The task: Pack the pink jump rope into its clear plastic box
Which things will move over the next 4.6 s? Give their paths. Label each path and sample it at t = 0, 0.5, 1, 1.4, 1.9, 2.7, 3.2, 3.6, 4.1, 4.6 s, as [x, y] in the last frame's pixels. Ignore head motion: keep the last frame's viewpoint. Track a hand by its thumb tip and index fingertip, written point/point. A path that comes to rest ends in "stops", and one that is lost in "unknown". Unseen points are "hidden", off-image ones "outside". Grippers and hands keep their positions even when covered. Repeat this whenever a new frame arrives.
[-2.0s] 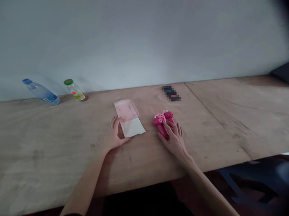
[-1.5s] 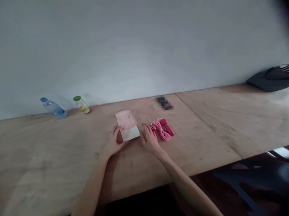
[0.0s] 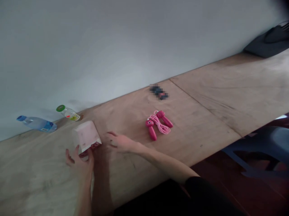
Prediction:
pink jump rope: [159, 124] [156, 123] [131, 125] [120, 134] [124, 133] stops
left hand: [91, 148]/[81, 144] [152, 128]/[146, 121] [129, 128]/[126, 123] [116, 133]/[113, 129] [115, 134]/[111, 130] [126, 139]/[122, 140] [131, 141]/[131, 143] [131, 142]/[131, 143] [132, 141]/[131, 139] [129, 140]/[129, 142]
right hand: [108, 146]/[103, 135] [160, 120]/[161, 115] [134, 128]/[133, 118] [124, 134]/[121, 126] [135, 133]/[130, 128] [120, 133]/[121, 131] [124, 132]/[124, 131] [124, 131]/[122, 131] [129, 131]/[128, 133] [146, 119]/[146, 120]

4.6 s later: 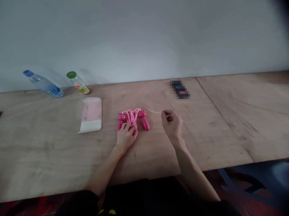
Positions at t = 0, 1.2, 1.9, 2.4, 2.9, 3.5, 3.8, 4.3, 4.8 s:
left hand: [135, 129]/[135, 131] [130, 128]/[130, 125] [131, 128]/[128, 123] [118, 123]/[116, 117] [122, 123]/[118, 121] [116, 121]/[115, 122] [108, 119]/[106, 117] [109, 120]/[106, 113] [109, 120]/[107, 113]
right hand: [163, 114]/[160, 114] [138, 126]/[135, 123] [141, 123]/[137, 120] [145, 121]/[142, 117] [143, 122]/[146, 119] [151, 118]/[152, 117] [165, 116]/[164, 117] [164, 114]/[167, 108] [159, 116]/[160, 110]

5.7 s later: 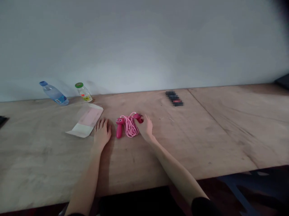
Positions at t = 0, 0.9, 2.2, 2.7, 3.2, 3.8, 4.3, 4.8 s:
thin white twist tie: hidden [171, 117] [140, 140] [138, 123] [139, 122] [140, 120] hidden hidden
left hand: [109, 125]/[107, 120] [124, 131]/[125, 125] [128, 128]/[128, 125] [132, 130]/[131, 129] [124, 133]/[124, 129] [125, 127]/[126, 127] [129, 127]/[130, 128] [131, 128]/[131, 128]
right hand: [135, 119]/[138, 115] [172, 120]/[172, 117] [147, 140]/[144, 129] [138, 127]/[138, 122] [141, 131]/[138, 125] [140, 127]/[136, 122] [139, 133]/[131, 133] [137, 132]/[130, 130]

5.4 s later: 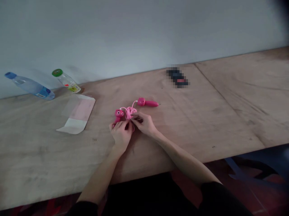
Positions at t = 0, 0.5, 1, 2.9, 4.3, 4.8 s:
right hand: [132, 119]/[130, 116] [133, 120]/[131, 109] [133, 118]/[129, 122] unknown

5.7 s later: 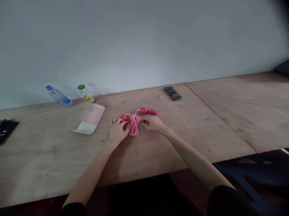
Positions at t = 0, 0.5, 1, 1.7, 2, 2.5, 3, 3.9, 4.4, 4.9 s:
left hand: [128, 124]/[128, 124] [133, 126]/[133, 128] [136, 128]/[135, 125] [137, 126]/[137, 127] stops
right hand: [142, 122]/[140, 121] [139, 126]/[136, 126] [141, 126]/[138, 127] [139, 122]/[134, 125] [139, 122]/[136, 125] [140, 126]/[141, 128] [142, 123]/[141, 123] [136, 124]/[138, 126] [142, 123]/[141, 128] unknown

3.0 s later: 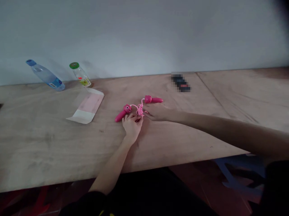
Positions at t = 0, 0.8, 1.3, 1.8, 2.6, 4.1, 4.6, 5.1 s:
pink jump rope: [140, 113] [140, 113] [139, 114] [138, 113] [136, 114] [138, 115] [135, 116] [139, 119]
left hand: [141, 116]/[141, 118] [140, 117]/[141, 117] [140, 118]/[140, 118] [140, 118]/[140, 118] [126, 114]/[123, 108] [126, 117]/[123, 110] [126, 117]/[123, 110] unknown
right hand: [145, 114]/[144, 115] [138, 115]/[141, 117] [146, 115]/[144, 120] unknown

